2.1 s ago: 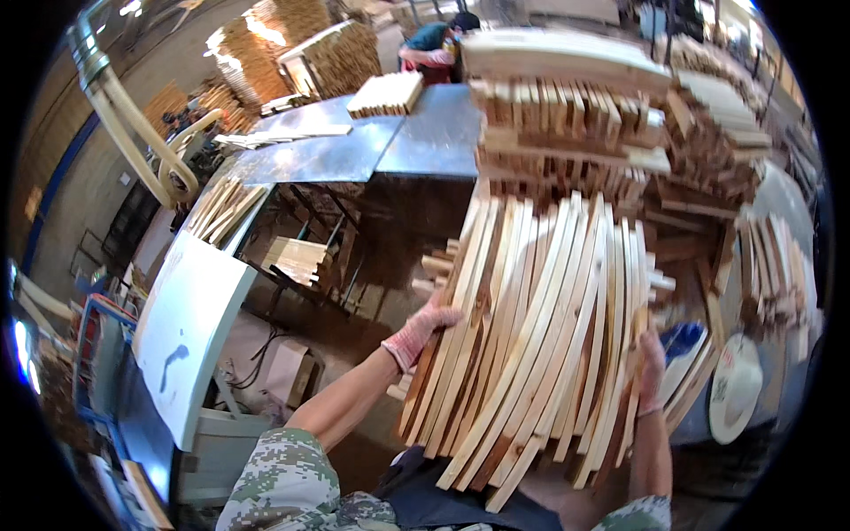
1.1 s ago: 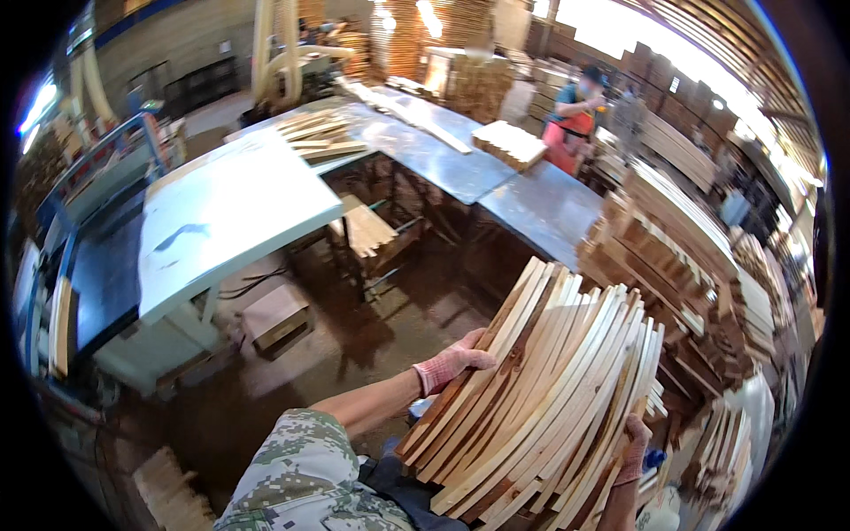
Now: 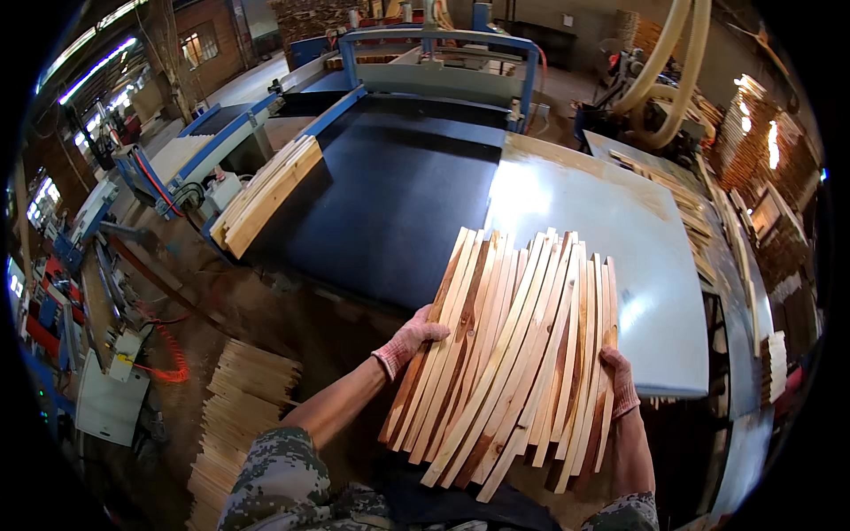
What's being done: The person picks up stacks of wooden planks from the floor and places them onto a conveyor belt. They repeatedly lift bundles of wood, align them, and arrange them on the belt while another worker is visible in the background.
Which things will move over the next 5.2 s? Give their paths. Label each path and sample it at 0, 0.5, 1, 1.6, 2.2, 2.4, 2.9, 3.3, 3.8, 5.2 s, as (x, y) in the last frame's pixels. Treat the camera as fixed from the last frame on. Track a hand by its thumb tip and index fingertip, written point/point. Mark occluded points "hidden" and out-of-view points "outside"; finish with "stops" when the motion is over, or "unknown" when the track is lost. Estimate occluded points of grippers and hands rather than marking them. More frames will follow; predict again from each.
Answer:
bundle of light and reddish wooden slats: (511, 352) (428, 234) (335, 192) (321, 180) (327, 166) (345, 160) (367, 192) (383, 198) stops
left hand: (448, 330)/(452, 307) (387, 234)/(378, 227) (302, 197)/(309, 184) (292, 191)/(304, 185) (311, 176)/(321, 167) (366, 186)/(372, 163) (376, 254)/(399, 239) (387, 273)/(429, 285) (524, 482)/(526, 482) unknown
right hand: (609, 351)/(604, 350) (527, 252)/(523, 252) (404, 201)/(410, 200) (367, 188)/(389, 172) (325, 179)/(360, 182) (380, 178)/(401, 179) (401, 211)/(429, 213) (401, 296)/(402, 297) (483, 516)/(487, 506) unknown

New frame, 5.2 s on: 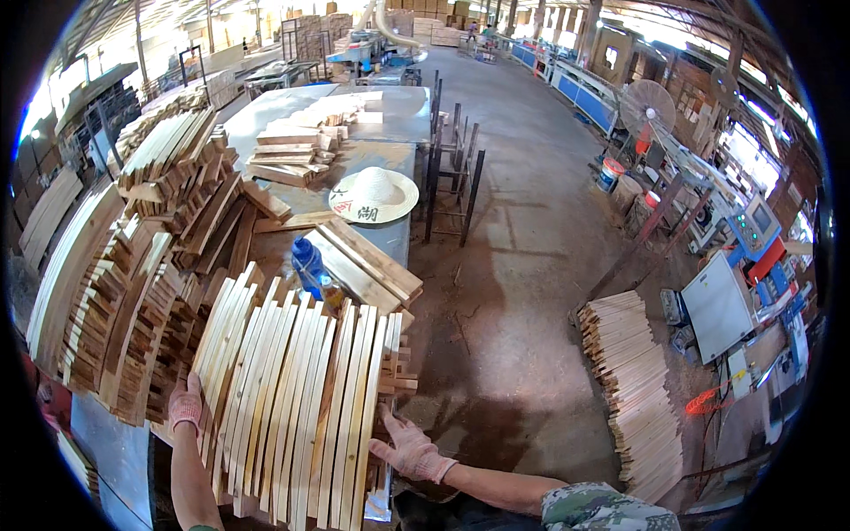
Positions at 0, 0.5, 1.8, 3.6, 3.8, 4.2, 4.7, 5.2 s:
bundle of pale wooden slats: (290, 398) (321, 423) (313, 461) hidden hidden hidden hidden hidden
left hand: (194, 372)/(185, 382) (227, 466)/(235, 479) outside/(230, 498) unknown
right hand: (369, 441)/(389, 405) (396, 410)/(401, 389) (419, 388)/(409, 389) unknown

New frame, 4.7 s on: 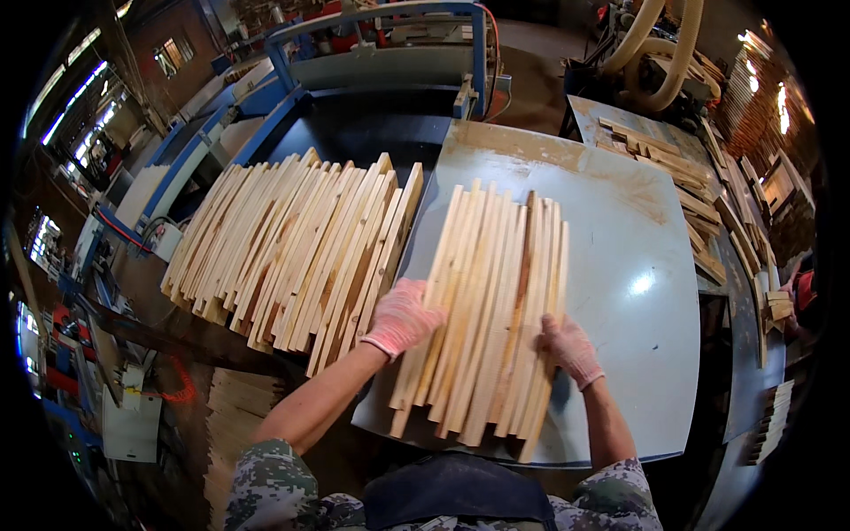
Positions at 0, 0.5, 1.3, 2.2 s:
bundle of pale wooden slats: (486, 313) (482, 313) (475, 338) (475, 338)
left hand: (442, 308)/(427, 293) (266, 268)/(256, 247) (173, 244)/(162, 236) (306, 411)/(324, 387)
right hand: (545, 315)/(548, 320) (516, 303)/(552, 262) (390, 281)/(399, 277) (438, 524)/(474, 497)

